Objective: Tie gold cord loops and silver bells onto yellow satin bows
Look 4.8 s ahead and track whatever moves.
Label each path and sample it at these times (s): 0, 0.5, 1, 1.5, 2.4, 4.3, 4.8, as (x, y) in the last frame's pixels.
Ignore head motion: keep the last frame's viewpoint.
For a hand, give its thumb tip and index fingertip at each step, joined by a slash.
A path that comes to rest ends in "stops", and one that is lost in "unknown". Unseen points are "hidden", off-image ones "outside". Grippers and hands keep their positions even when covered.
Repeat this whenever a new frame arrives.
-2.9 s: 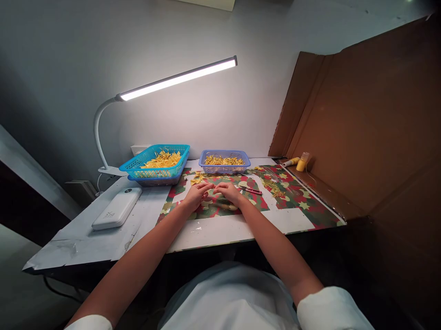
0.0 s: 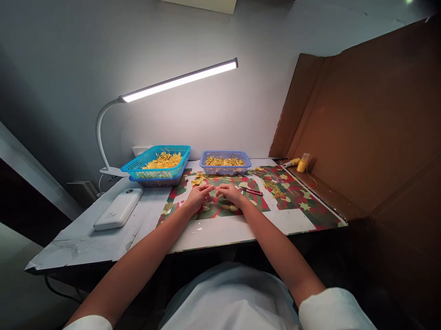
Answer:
thin gold cord loop: (215, 188) (214, 187) (214, 188) (214, 187) (212, 181) (207, 190) (218, 179)
left hand: (211, 185)/(213, 186) (209, 183)/(211, 184) (211, 185)/(213, 186) (211, 185)/(212, 185) (200, 179)/(204, 176) (200, 176)/(203, 176) (206, 178)/(207, 181)
right hand: (218, 192)/(217, 197) (218, 190)/(217, 193) (216, 192)/(216, 193) (217, 193)/(218, 194) (223, 186)/(222, 190) (212, 202)/(213, 205) (229, 189)/(230, 186)

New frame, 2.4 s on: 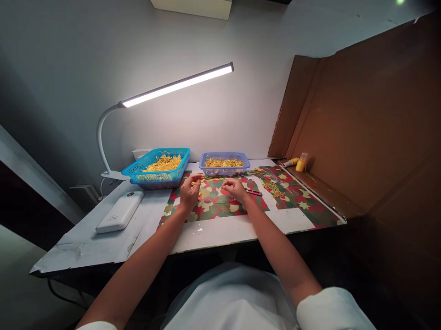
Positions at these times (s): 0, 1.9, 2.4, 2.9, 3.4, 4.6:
red thread snips: (253, 192) (253, 192) (245, 186) (237, 181) (229, 191) (239, 190)
thin gold cord loop: (212, 182) (207, 191) (218, 180) (219, 188) (220, 190) (211, 188)
left hand: (200, 181)/(203, 178) (200, 178)/(202, 178) (205, 180)/(207, 183) (217, 189)/(217, 193) (218, 190)/(218, 194) (219, 194)/(218, 196)
right hand: (222, 188)/(221, 191) (212, 203)/(213, 206) (228, 190)/(229, 187) (237, 185)/(237, 186) (222, 192)/(225, 193) (207, 195)/(210, 196)

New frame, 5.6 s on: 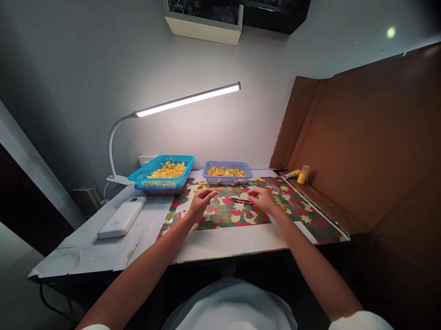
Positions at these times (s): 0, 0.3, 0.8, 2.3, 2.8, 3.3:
turquoise basket of yellow bows: (164, 172) (164, 172) (164, 172) (236, 181) (231, 184) (232, 182)
left hand: (217, 191)/(217, 196) (222, 198)/(222, 203) (227, 237)/(231, 231) (180, 173)/(178, 170) (184, 178)/(183, 175) (183, 175)/(182, 172)
right hand: (250, 198)/(246, 196) (216, 209)/(214, 211) (229, 194)/(227, 198) (254, 193)/(250, 186) (251, 194)/(245, 190) (252, 192)/(247, 189)

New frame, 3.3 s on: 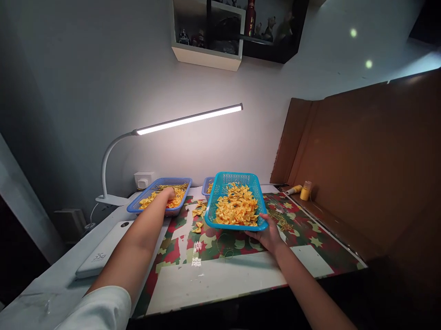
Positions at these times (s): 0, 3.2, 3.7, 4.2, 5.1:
turquoise basket of yellow bows: (236, 202) (220, 183) (194, 188) (165, 193) (168, 194)
small silver bells: hidden (164, 185) (114, 215) (165, 228) (219, 223)
left hand: (182, 194)/(181, 191) (165, 171)/(168, 173) (116, 200)/(125, 199) (168, 216)/(171, 221) (224, 224)/(224, 222)
right hand: (258, 214)/(252, 209) (237, 189)/(231, 186) unknown

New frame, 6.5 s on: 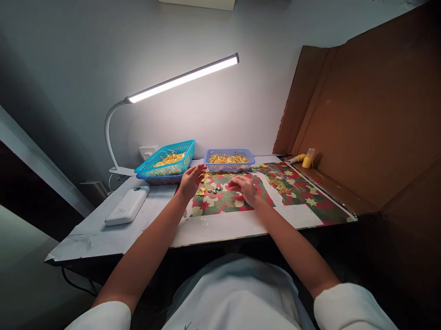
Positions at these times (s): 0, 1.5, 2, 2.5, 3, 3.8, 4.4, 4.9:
thin gold cord loop: hidden (229, 177) (229, 177) (224, 179) stops
yellow satin bow: (202, 192) (201, 187) (207, 178) (222, 182) (220, 180) (220, 182) (220, 182) (214, 177)
left hand: (202, 165)/(205, 167) (206, 187)/(206, 185) (210, 179)/(208, 179) (221, 182)/(220, 180) (218, 183)/(218, 176) (218, 184)/(218, 177) (218, 186)/(218, 178) (216, 183)/(216, 174)
right hand: (226, 181)/(222, 189) (229, 176)/(232, 182) (227, 177)/(230, 181) (224, 180)/(222, 182) (223, 184)/(221, 186) (224, 184)/(222, 187) (223, 184)/(222, 189) (225, 182)/(224, 186)

